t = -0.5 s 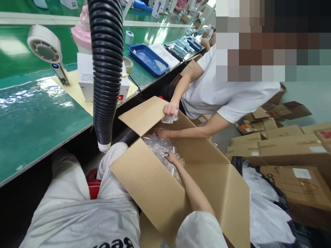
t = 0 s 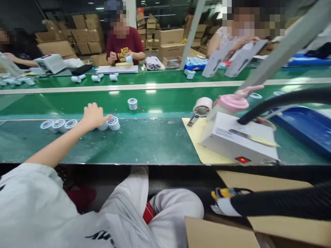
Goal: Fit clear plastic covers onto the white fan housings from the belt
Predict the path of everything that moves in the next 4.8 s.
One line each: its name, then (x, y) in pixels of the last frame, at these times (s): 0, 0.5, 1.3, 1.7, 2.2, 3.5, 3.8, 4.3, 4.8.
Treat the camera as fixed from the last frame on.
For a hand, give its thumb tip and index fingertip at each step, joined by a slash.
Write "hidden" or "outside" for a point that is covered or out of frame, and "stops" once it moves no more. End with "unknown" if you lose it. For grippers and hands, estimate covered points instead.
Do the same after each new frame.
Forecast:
white fan housing: (113, 123) (132, 149) (153, 205) (153, 201) (163, 200) (182, 226) (169, 228) (164, 227) (162, 230)
clear plastic cover: hidden hidden (166, 214) (168, 215) (179, 222) outside (185, 247) (177, 243) (175, 247)
left hand: (111, 116)/(100, 113) (138, 140)/(140, 145) (151, 224)/(166, 200) (152, 212)/(166, 190) (157, 215)/(173, 187) (168, 238)/(190, 210) (157, 244)/(182, 218) (148, 243)/(176, 218) (145, 244)/(176, 220)

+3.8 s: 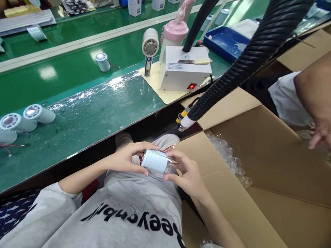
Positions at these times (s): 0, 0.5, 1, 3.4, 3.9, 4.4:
white fan housing: (155, 161) (151, 163) (151, 166) (81, 66) stops
white fan housing: (39, 114) (39, 114) (39, 114) (41, 121) (109, 136) (139, 149)
clear plastic cover: (169, 165) (163, 166) (164, 169) hidden hidden hidden
clear plastic cover: hidden hidden hidden hidden (163, 152) (156, 152)
left hand: (151, 177)/(162, 150) (145, 181)/(158, 153) (143, 183)/(158, 154) (60, 104)/(45, 109) (109, 119)/(119, 130) (147, 162)/(147, 142)
right hand: (161, 177)/(164, 155) (163, 167)/(161, 157) (166, 154)/(156, 161) unknown

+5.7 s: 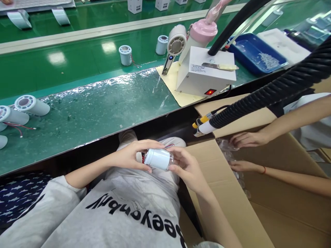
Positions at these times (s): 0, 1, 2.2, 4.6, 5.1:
white fan housing: (157, 159) (157, 162) (177, 139) (123, 52) (123, 52)
white fan housing: (32, 105) (32, 105) hidden hidden (3, 123)
clear plastic cover: (171, 161) (170, 166) (194, 145) hidden hidden
left hand: (153, 175)/(167, 148) (152, 175)/(167, 153) (188, 145)/(192, 132) (53, 87)/(38, 89) (51, 106)/(35, 113)
right hand: (167, 165)/(166, 151) (168, 147)/(156, 159) (195, 147)/(189, 138) unknown

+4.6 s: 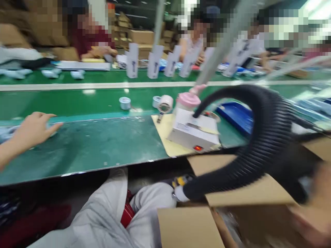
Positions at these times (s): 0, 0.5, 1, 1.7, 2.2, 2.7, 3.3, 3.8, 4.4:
white fan housing: hidden outside (99, 170) (117, 200) (121, 200) (125, 209) (125, 214) (123, 219) (123, 220)
clear plastic cover: hidden hidden hidden (139, 202) (138, 201) (133, 217) (137, 231) (136, 229) (132, 230)
left hand: (64, 119)/(55, 117) (57, 130)/(43, 133) (108, 154)/(114, 167) (131, 187)/(127, 196) (127, 198)/(130, 197) (119, 231)/(138, 203) (111, 240)/(137, 203) (107, 242)/(134, 209) (107, 243)/(134, 210)

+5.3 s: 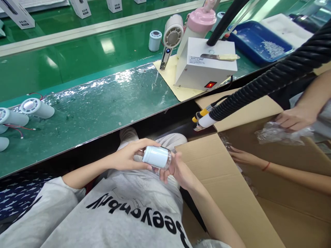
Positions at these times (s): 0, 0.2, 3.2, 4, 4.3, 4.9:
white fan housing: (156, 156) (155, 156) (147, 43) stops
white fan housing: (37, 108) (37, 108) (73, 121) (152, 145) (150, 143) (150, 152)
clear plastic cover: hidden hidden hidden (168, 147) (168, 150) (170, 155)
left hand: (153, 171)/(163, 147) (153, 169)/(162, 144) (101, 109)/(104, 118) (158, 161)/(163, 141) (155, 157)/(158, 136) (152, 169)/(164, 142)
right hand: (174, 153)/(154, 154) (158, 172)/(162, 151) (176, 155)/(168, 146) (168, 141)/(170, 154) (160, 157)/(158, 146) (164, 163)/(164, 147)

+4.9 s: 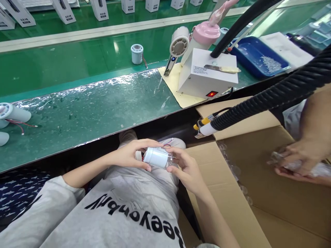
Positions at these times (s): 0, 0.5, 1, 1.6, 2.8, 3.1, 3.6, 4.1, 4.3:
white fan housing: (156, 158) (155, 159) (156, 162) (156, 157) (179, 155) (176, 161) (167, 161) (173, 152) (176, 148)
clear plastic cover: (171, 161) (167, 162) (168, 166) (168, 160) (191, 161) (188, 166) (176, 165) (184, 157) (187, 153)
left hand: (152, 173)/(166, 146) (150, 174)/(166, 148) (149, 176)/(166, 149) (154, 171)/(165, 146) (175, 168)/(184, 148) (169, 176)/(183, 149) (162, 166)/(169, 148) unknown
right hand: (164, 168)/(165, 152) (168, 159)/(165, 152) (170, 149)/(161, 157) (171, 166)/(162, 148) (186, 167)/(182, 146) (182, 174)/(181, 155) (172, 169)/(167, 153) (241, 156)/(234, 145) (193, 179)/(208, 142)

